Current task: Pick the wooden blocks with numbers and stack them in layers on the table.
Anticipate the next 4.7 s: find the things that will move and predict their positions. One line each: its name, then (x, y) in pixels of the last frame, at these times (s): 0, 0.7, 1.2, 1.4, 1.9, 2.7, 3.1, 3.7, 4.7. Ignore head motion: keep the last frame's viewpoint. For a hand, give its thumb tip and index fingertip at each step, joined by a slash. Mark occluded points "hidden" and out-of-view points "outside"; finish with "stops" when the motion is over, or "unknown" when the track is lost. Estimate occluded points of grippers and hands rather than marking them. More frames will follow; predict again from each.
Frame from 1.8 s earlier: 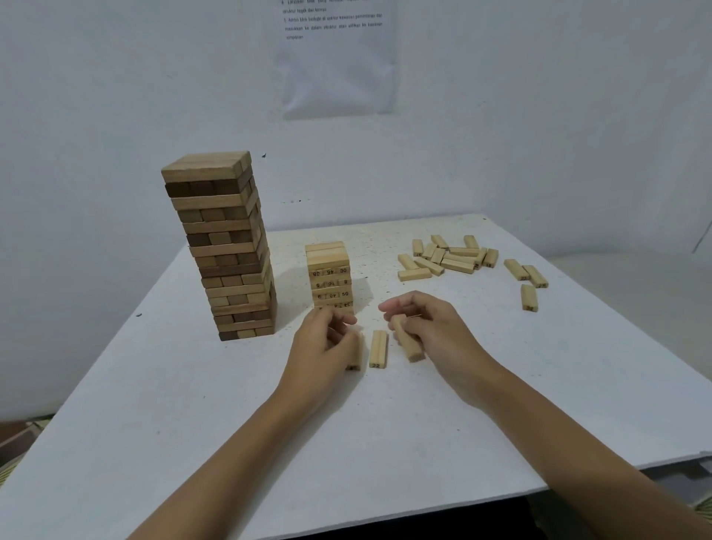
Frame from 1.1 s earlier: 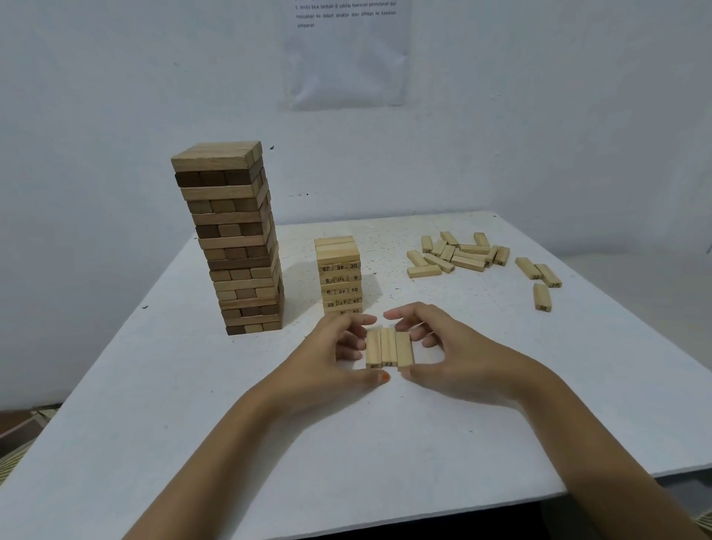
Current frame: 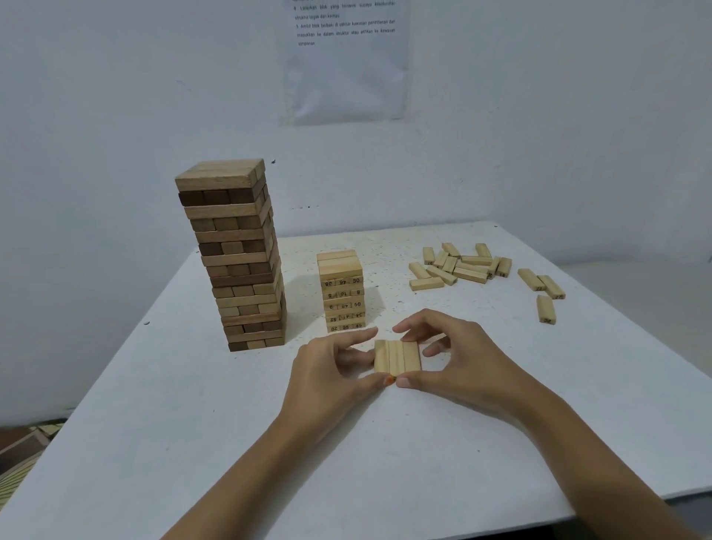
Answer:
light numbered wooden block: (382, 357) (383, 342) (357, 264) (335, 240) (322, 246) (326, 256) stops
light numbered wooden block: (396, 357) (399, 343) (375, 265) (350, 239) (336, 247) (340, 256) stops
light numbered wooden block: (412, 357) (414, 344) (392, 265) (366, 238) (351, 246) (355, 255) stops
left hand: (394, 377)/(379, 327) (395, 360)/(375, 311) (365, 292)/(343, 253) (340, 254)/(324, 221) (324, 257)/(309, 226) (319, 262)/(311, 238) (329, 270)/(310, 239) (315, 250)/(316, 232) (336, 249)/(331, 217)
right hand: (395, 381)/(394, 331) (397, 371)/(401, 323) (376, 291)/(376, 240) (350, 259)/(349, 216) (338, 263)/(332, 225) (340, 273)/(330, 223) (342, 273)/(334, 226) (356, 274)/(358, 233) (370, 244)/(369, 223)

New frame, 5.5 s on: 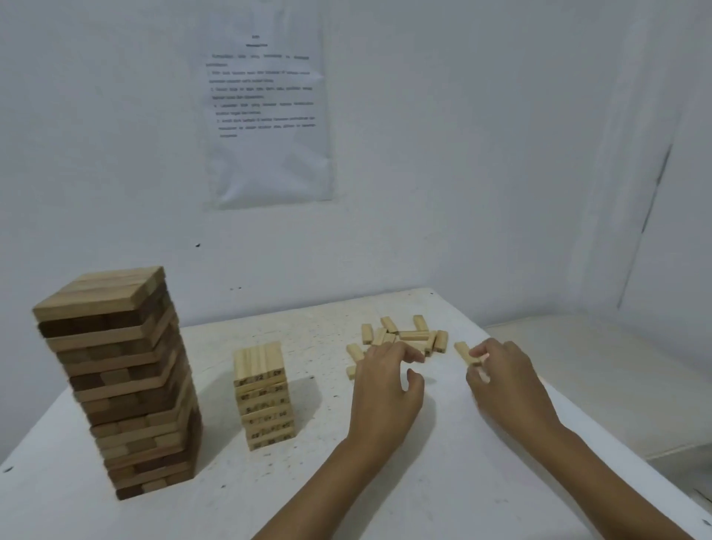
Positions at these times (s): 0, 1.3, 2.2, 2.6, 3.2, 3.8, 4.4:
light numbered wooden block: hidden hidden (308, 472) (309, 488) (331, 490) (336, 502) (334, 500)
light numbered wooden block: hidden hidden (335, 470) (335, 474) (338, 473) (331, 487) (332, 483)
light numbered wooden block: hidden hidden (364, 441) (358, 448) (348, 459) (319, 473) (328, 470)
left hand: (411, 368)/(424, 357) (421, 350)/(420, 348) (309, 442)/(316, 425) (309, 453)/(302, 434) (325, 482)/(326, 440) (335, 508)/(294, 441) (320, 509)/(312, 434)
right hand: (472, 366)/(470, 357) (431, 344)/(424, 342) (321, 450)/(330, 442) (335, 449)/(319, 432) (354, 441)/(351, 448) (348, 500)/(346, 413) unknown

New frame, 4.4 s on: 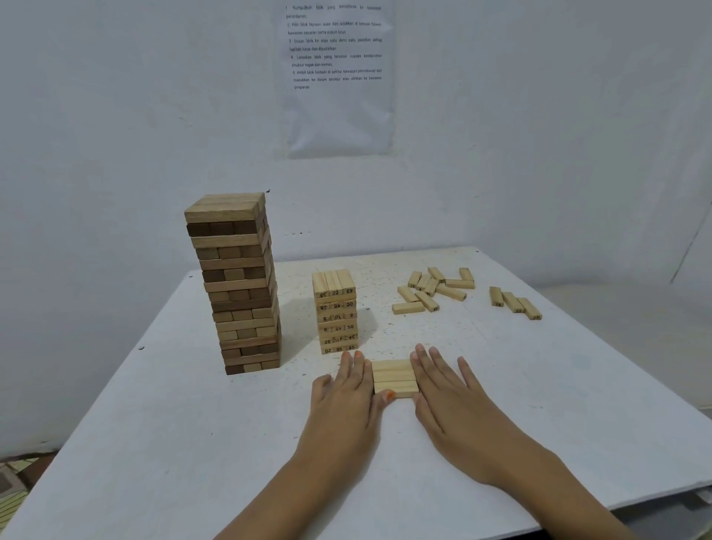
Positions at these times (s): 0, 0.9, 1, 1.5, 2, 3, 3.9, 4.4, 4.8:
light numbered wooden block: (396, 387) (396, 389) (396, 389) (394, 380) (362, 291) (335, 280) stops
light numbered wooden block: (394, 376) (394, 376) (394, 376) (394, 367) (364, 281) (333, 273) stops
light numbered wooden block: (392, 365) (392, 365) (392, 365) (394, 358) (365, 272) (332, 267) stops
left hand: (389, 386)/(375, 344) (358, 349)/(375, 352) (349, 337)/(376, 344) (345, 326)/(376, 334) (295, 269)/(345, 250) (292, 268)/(316, 248) (342, 282)/(338, 248) (433, 297)/(443, 283) (418, 303)/(425, 290)

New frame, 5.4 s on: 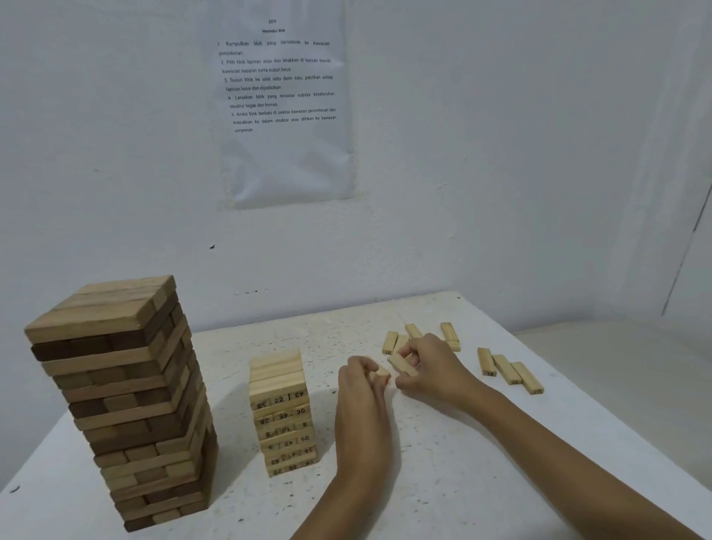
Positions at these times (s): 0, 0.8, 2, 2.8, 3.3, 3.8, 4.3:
light numbered wooden block: (378, 376) hidden outside outside outside outside outside
light numbered wooden block: (400, 365) (386, 373) outside outside outside outside outside
left hand: (380, 374)/(389, 372) (361, 376)/(379, 367) outside/(324, 508) outside/(323, 536) outside outside/(332, 516) outside/(338, 524)
right hand: (396, 377)/(396, 360) (382, 374)/(399, 369) outside/(358, 527) (386, 532)/(354, 509) outside/(375, 512) outside/(359, 519) outside/(361, 495)

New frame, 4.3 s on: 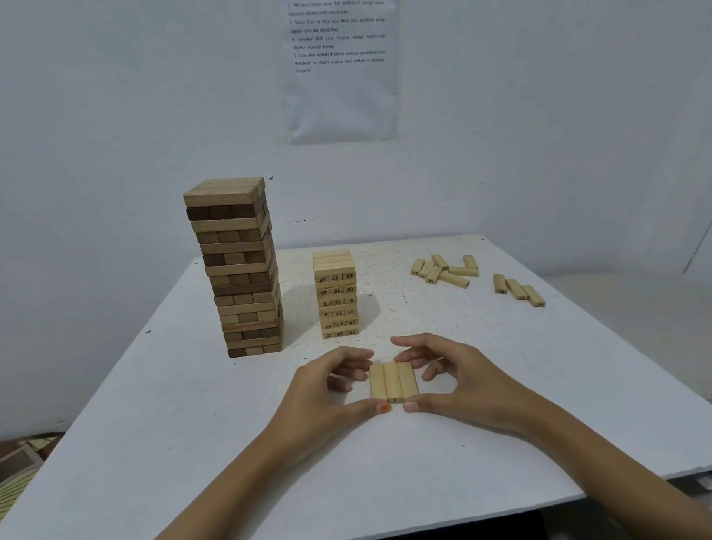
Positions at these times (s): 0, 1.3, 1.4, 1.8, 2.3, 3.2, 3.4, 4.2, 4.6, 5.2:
light numbered wooden block: (378, 382) (358, 326) (350, 308) (328, 250) (323, 250) (320, 256) stops
light numbered wooden block: (394, 381) (375, 326) (367, 307) (343, 249) (337, 248) (333, 254) stops
light numbered wooden block: (408, 380) (392, 326) (384, 308) (359, 249) (350, 248) (346, 254) stops
left hand: (387, 408)/(376, 354) (369, 359)/(340, 296) (361, 339)/(331, 281) (341, 266)/(316, 238) (316, 257)/(302, 230) (303, 260)/(305, 237) (300, 262)/(305, 240) (315, 265)/(307, 248) (316, 266)/(312, 245) (308, 264)/(311, 245)
right hand: (404, 406)/(393, 341) (382, 354)/(380, 291) (375, 335)/(373, 274) (348, 270)/(348, 220) (343, 263)/(339, 222) (340, 273)/(335, 227) (340, 273)/(335, 228) (337, 268)/(330, 236) (337, 270)/(331, 235) (338, 256)/(333, 225)

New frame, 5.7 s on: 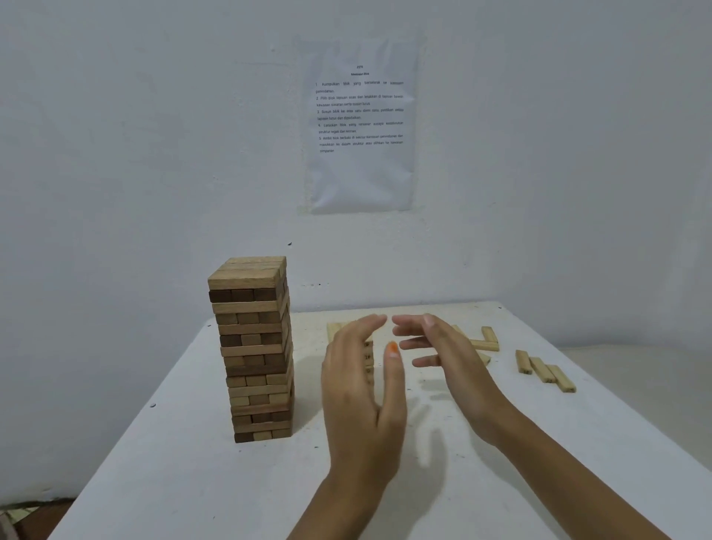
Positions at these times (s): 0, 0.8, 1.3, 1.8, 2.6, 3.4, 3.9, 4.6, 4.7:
light numbered wooden block: (524, 361) (524, 361) hidden hidden (446, 413) (392, 470) (395, 474) (402, 485) (408, 480)
light numbered wooden block: (542, 370) (542, 370) (540, 364) (522, 381) (483, 418) (413, 476) (413, 476) (408, 471) (408, 464)
light numbered wooden block: (562, 379) (562, 379) (560, 368) (549, 364) (519, 398) (463, 462) (439, 459) (415, 461) (409, 454)
left hand: (389, 345)/(390, 317) (524, 348)/(537, 339) (531, 363)/(528, 348) (524, 363)/(519, 358) (450, 388)/(452, 381) (394, 450)/(395, 439) (396, 479)/(414, 443) (401, 484)/(402, 439) (402, 480)/(401, 436)
right hand: (430, 316)/(392, 317) (567, 361)/(551, 340) (548, 367)/(549, 360) (533, 356)/(543, 344) (473, 403)/(473, 395) (447, 433)/(415, 421) (430, 448)/(430, 430) (401, 495)/(395, 422) (404, 487)/(395, 421)

